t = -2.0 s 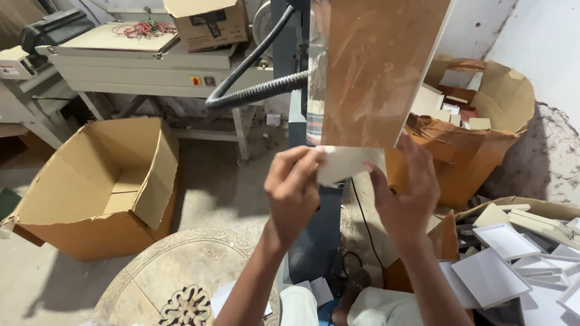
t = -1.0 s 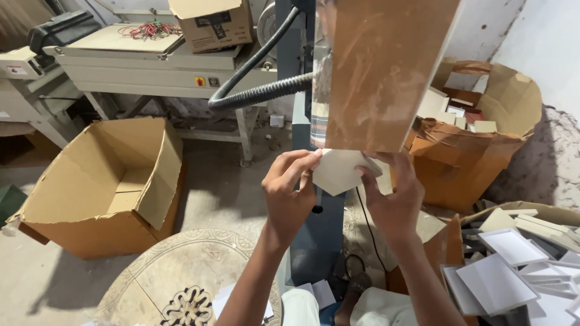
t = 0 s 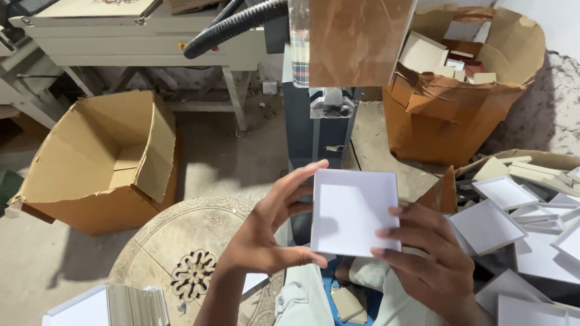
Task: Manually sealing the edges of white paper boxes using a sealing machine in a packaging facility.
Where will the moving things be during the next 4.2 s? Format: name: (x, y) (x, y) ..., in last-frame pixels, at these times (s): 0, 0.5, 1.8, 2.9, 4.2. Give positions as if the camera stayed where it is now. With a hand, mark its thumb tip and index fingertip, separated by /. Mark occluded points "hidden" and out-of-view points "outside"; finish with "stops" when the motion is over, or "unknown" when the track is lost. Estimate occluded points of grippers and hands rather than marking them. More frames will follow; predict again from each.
white paper box: (355, 212) (354, 240) hidden hidden hidden
white paper box: hidden hidden (245, 257) (323, 125) (342, 117)
left hand: (324, 273)/(315, 166) (318, 302)/(302, 200) (252, 276)/(254, 267) (298, 117)/(300, 105) (309, 123)/(321, 110)
right hand: (377, 252)/(380, 247) (393, 301)/(420, 189) (410, 279)/(420, 263) (345, 123)/(350, 107) (347, 127)/(350, 105)

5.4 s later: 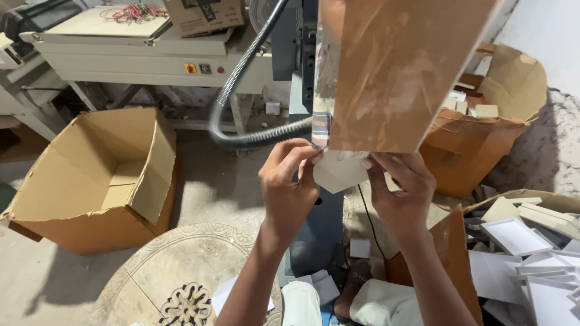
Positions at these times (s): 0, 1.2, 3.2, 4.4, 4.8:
white paper box: hidden hidden (243, 310) (248, 310) (350, 224)
left hand: (313, 153)/(315, 148) (319, 174)/(312, 148) outside (259, 313)/(258, 305) (325, 216)/(319, 204)
right hand: (369, 160)/(374, 150) (371, 181)/(376, 163) outside/(471, 314) outside/(384, 306) (358, 231)/(374, 198)

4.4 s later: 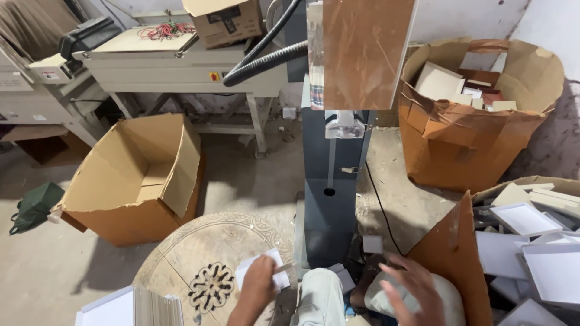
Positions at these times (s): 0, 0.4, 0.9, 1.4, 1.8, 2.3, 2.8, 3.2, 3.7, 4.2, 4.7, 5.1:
white paper box: (265, 271) (346, 172) (337, 138) (353, 138) (343, 137) (360, 129) (345, 135) (354, 125) (342, 134) (356, 190) (357, 220) (365, 237)
left hand: (274, 274)/(273, 267) (324, 162)/(318, 150) (316, 127)/(319, 120) (334, 142)/(341, 134) (320, 127)/(320, 118) (329, 133)/(343, 121) (317, 129)/(323, 115) (315, 134)/(325, 117) (310, 134)/(317, 118) (326, 230)/(316, 144) (324, 267)/(314, 176) (331, 281)/(322, 194)
right hand: (383, 283)/(384, 262) (356, 184)/(367, 152) (361, 135)/(363, 121) (358, 147)/(363, 128) (370, 135)/(368, 121) (367, 139)/(371, 121) (370, 132)/(371, 120) (370, 134)/(385, 111) (367, 135)/(372, 118) (369, 223)/(369, 217) (372, 265)/(387, 220) (387, 288)/(416, 200)

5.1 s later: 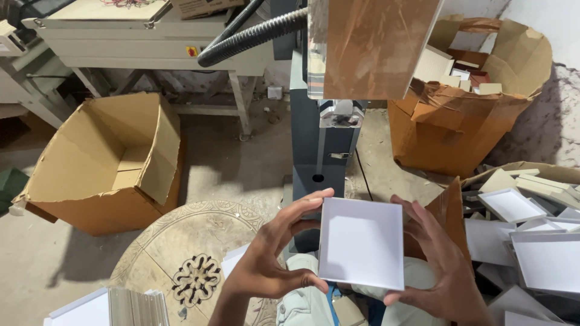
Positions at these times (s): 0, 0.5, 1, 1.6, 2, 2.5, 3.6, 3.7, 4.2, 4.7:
white paper box: hidden (245, 257) (288, 254) (337, 121) (340, 126) (340, 124) (342, 123) (345, 123) (341, 127) (346, 123)
left hand: (327, 296)/(316, 199) (258, 277)/(251, 263) (274, 255)/(273, 247) (309, 112)/(316, 101) (309, 119)/(316, 107) (310, 117)/(315, 106) (310, 119)/(317, 102) (312, 121)/(323, 103) (310, 118)/(316, 105) (324, 132)/(307, 101)

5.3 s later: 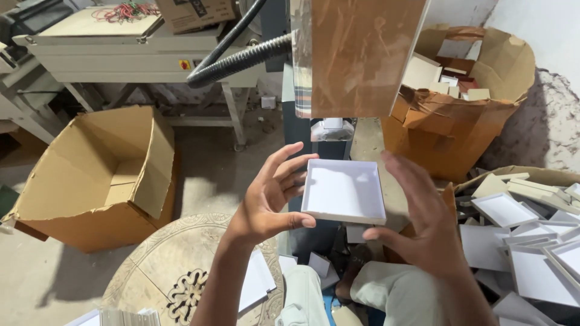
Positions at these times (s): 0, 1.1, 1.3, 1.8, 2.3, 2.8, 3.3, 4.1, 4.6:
white paper box: (343, 191) outside outside outside outside outside outside hidden hidden
white paper box: hidden (253, 270) (253, 270) (253, 270) (253, 270) (253, 270) (253, 270) (274, 254) (320, 258)
left hand: (311, 226)/(298, 144) (305, 320)/(300, 293) (316, 307)/(313, 286) (309, 313)/(307, 300) (306, 315)/(305, 303) (313, 316)/(311, 304) (316, 315)/(316, 305) (271, 282)/(273, 274) (289, 255)/(288, 248)
right hand: (362, 233)/(384, 164) (576, 300)/outside (546, 287)/outside (567, 302)/outside outside outside outside outside (346, 277)/(348, 236)

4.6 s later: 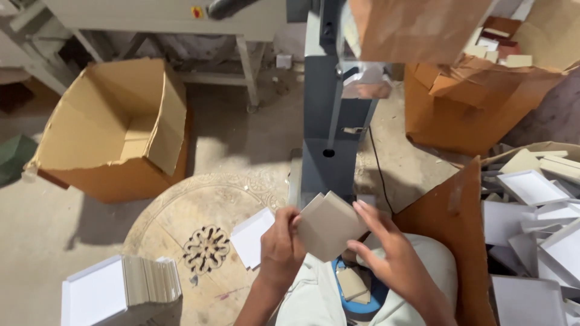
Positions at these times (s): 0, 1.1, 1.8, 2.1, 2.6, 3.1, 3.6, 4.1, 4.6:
white paper box: (329, 225) (349, 105) (349, 103) (356, 101) (350, 105) (369, 92) (349, 105) (367, 120) (378, 156)
left hand: (297, 221)/(296, 214) (318, 85)/(324, 75) (317, 87)/(322, 75) (333, 95)/(348, 82) (317, 90)/(327, 74) (350, 101)/(354, 96) (322, 93)/(328, 77) (347, 124)/(327, 88) (335, 152)/(341, 141)
right hand: (355, 244)/(360, 203) (375, 98)/(381, 79) (380, 95)/(382, 77) (377, 108)/(382, 88) (381, 98)/(383, 78) (376, 104)/(383, 81) (378, 96)/(385, 77) (388, 133)/(393, 112) (424, 167)/(430, 162)

